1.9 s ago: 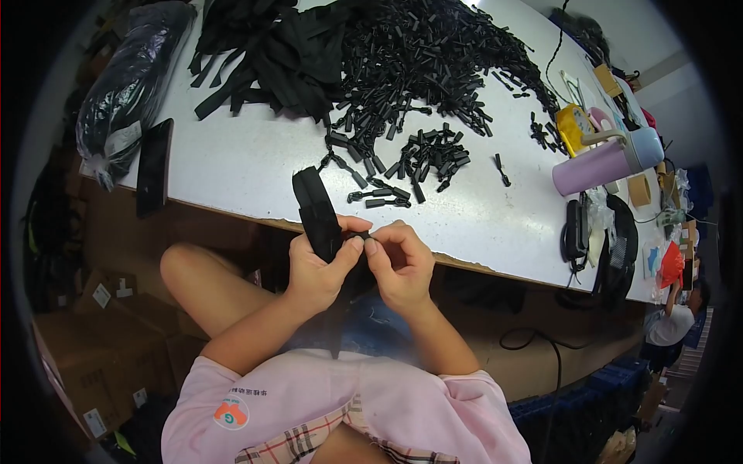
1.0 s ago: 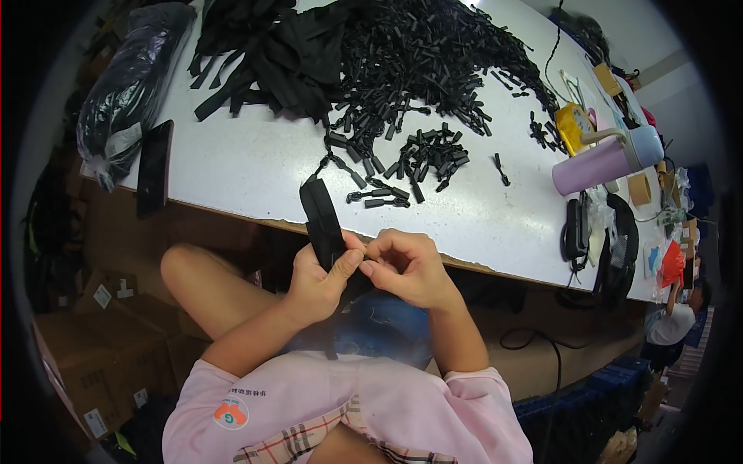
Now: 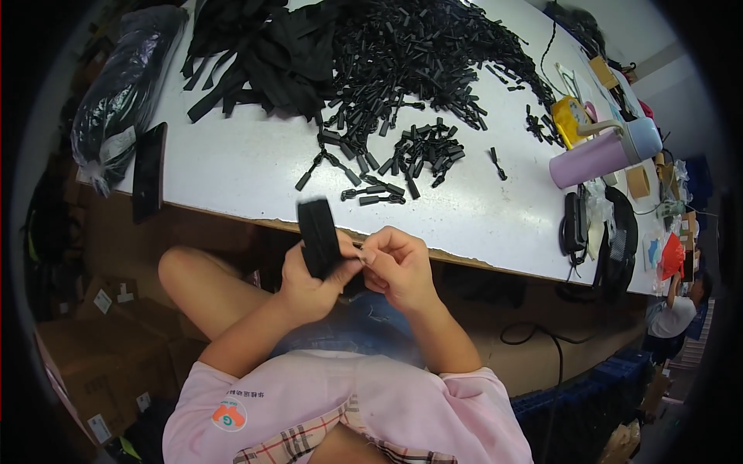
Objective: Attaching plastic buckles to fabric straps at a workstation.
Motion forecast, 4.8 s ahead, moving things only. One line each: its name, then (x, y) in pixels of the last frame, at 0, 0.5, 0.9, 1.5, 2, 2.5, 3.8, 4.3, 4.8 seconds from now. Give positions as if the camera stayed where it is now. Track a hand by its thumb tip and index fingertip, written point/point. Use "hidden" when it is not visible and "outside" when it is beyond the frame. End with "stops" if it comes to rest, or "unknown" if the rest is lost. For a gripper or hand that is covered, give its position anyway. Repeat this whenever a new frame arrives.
small bunch of black fabric straps: (323, 249) (329, 235) (331, 232) (334, 235) (318, 234) (313, 228) (319, 227) (315, 223) (319, 233)
black plastic buckle with pull tab: (375, 200) (381, 197) (373, 210) (376, 206) (360, 201) (362, 231) (362, 229) (361, 234) (366, 239)
left hand: (358, 258)/(353, 249) (350, 235)/(357, 229) (363, 242)/(359, 235) (364, 243)/(361, 235) (359, 240)/(358, 229) (349, 237)/(352, 222) (355, 233)/(360, 220) (353, 235)/(354, 225) (356, 255)/(355, 245)
right hand: (366, 254)/(363, 254) (405, 208)/(408, 201) (381, 226)/(377, 224) (384, 225)/(372, 222) (373, 223)/(363, 225) (368, 238)/(367, 234) (362, 239)/(364, 239) (364, 246)/(366, 240) (367, 251)/(371, 238)

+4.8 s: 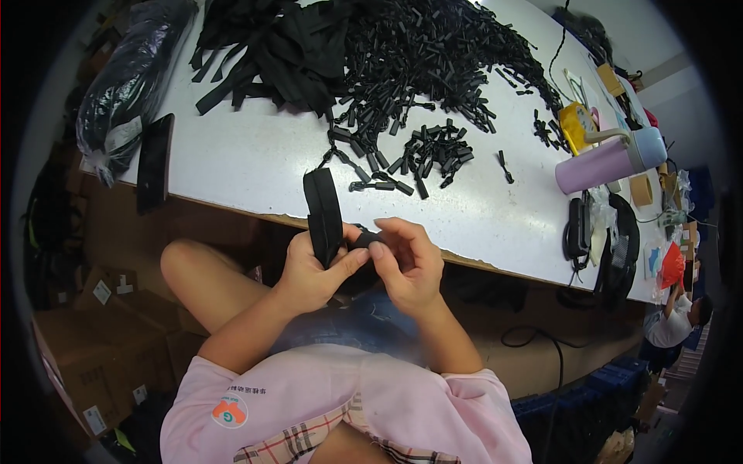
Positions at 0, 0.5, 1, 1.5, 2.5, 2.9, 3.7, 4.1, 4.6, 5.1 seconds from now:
small bunch of black fabric straps: (326, 230) (335, 233) (339, 259) (313, 273) (271, 232) (252, 220) (237, 175) (272, 171) hidden hidden
large bundle of black fabric straps: (302, 60) (302, 60) (302, 60) (302, 60) (302, 60) (302, 60) (299, 36) (314, 41) (356, 87) (355, 82)
black plastic buckle with pull tab: (374, 237) (370, 244) (375, 268) hidden hidden hidden hidden hidden hidden hidden
left hand: (363, 252)/(362, 242) (365, 255)/(366, 247) (373, 278)/(371, 272) (358, 290)/(353, 287) (293, 235)/(312, 255) (258, 219)/(280, 242) (258, 166)/(261, 169) (278, 127)/(286, 135) (324, 63)/(337, 86) (333, 39)/(357, 52)
right hand: (374, 249)/(378, 236) (373, 255)/(378, 243) (382, 279)/(385, 268) (365, 313)/(374, 302) unknown

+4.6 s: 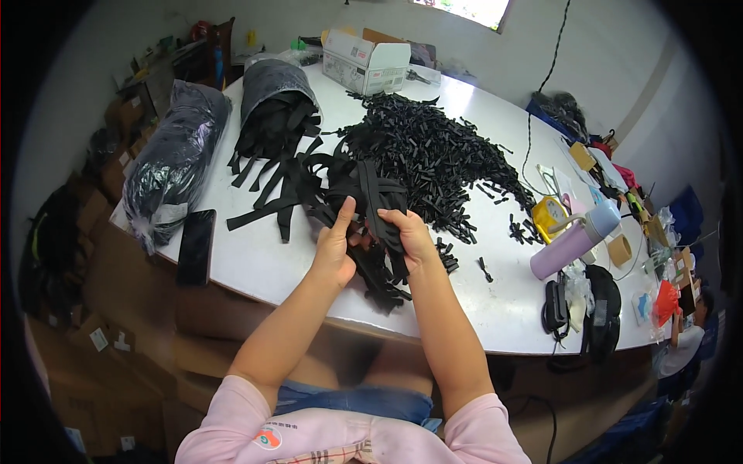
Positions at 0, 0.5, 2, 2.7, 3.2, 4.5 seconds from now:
large bundle of black fabric straps: (371, 220) (370, 216) (340, 209) (329, 215) (359, 221) (365, 220)
left hand: (349, 199)/(356, 216) (355, 181)/(371, 190) (340, 173)/(342, 165) (319, 174)/(322, 168) (352, 182)/(373, 194) (389, 215)/(391, 208)
right hand: (380, 212)/(373, 214) (377, 211)/(369, 206) (363, 231)/(395, 188) (410, 256)/(409, 250) (368, 220)/(372, 189) (381, 200)/(381, 198)

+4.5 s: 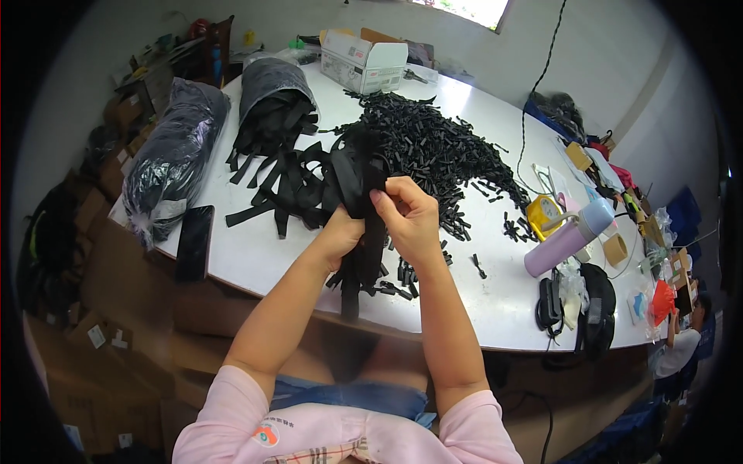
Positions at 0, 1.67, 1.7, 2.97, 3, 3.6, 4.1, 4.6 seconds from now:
large bundle of black fabric straps: (360, 215) (366, 239) (366, 240) (349, 224) (349, 223) (368, 305) (379, 325) (374, 320)
left hand: (384, 210)/(386, 204) (389, 251)/(386, 256) (388, 252)/(385, 257) (384, 224)/(380, 208) (384, 224)/(380, 211) (383, 343)/(383, 330) (385, 364)/(384, 358) (381, 355)/(381, 353)
right hand: (376, 195)/(376, 193) (391, 181)/(382, 172) (391, 180)/(383, 169) (402, 208)/(386, 190) (402, 209)/(388, 191) (388, 286)/(376, 279) (388, 303)/(379, 298) (394, 299)/(400, 316)

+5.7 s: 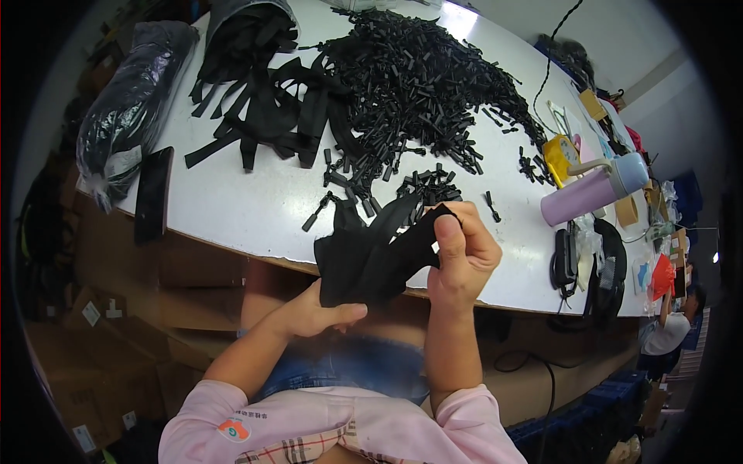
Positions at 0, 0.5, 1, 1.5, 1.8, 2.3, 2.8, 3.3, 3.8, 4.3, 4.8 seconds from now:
large bundle of black fabric straps: (360, 264) (363, 267) (369, 253) (326, 220) (337, 236) (322, 224) (351, 230) (380, 290) (358, 263) (383, 292) (364, 286)
single black fabric strap: (416, 244) (428, 248) (487, 238) (396, 273) hidden hidden hidden hidden hidden hidden hidden
single black fabric strap: hidden hidden hidden (375, 173) (376, 178) (483, 259) hidden hidden hidden hidden hidden
left hand: (366, 312)/(364, 306) (365, 314)/(369, 287) (374, 303)/(379, 268) (368, 256)/(373, 247) (384, 289)/(378, 252) (367, 261)/(363, 264) (380, 274)/(380, 261) (382, 326)/(376, 317) (385, 313)/(383, 245) (392, 332)/(392, 316) (385, 318)/(379, 308)
right hand: (434, 221)/(433, 213) (465, 227)/(447, 224) (564, 219)/(548, 212) (416, 234)/(424, 230) (401, 229)/(405, 212) (522, 239)/(523, 214) (419, 224)/(395, 215) (497, 222)/(460, 201) (361, 264)/(394, 206) (397, 246)/(410, 190) (379, 255)/(384, 219)

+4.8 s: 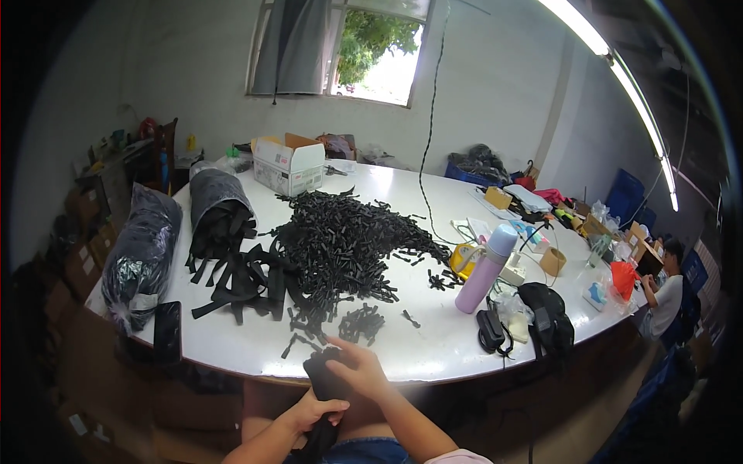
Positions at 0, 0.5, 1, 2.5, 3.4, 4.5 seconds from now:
large bundle of black fabric straps: (327, 385) (325, 405) (302, 373) (295, 372) (290, 350) (306, 370)
left hand: (348, 404)/(342, 400) (342, 421)/(343, 419) (310, 360)/(312, 340) (296, 375)/(308, 353) (308, 350)/(313, 338) (322, 390)/(324, 376)
right hand: (331, 362)/(329, 341) (315, 387)/(311, 379) (314, 421)/(304, 411) (322, 388)/(313, 393) (341, 387)/(339, 372) (323, 380)/(315, 368)

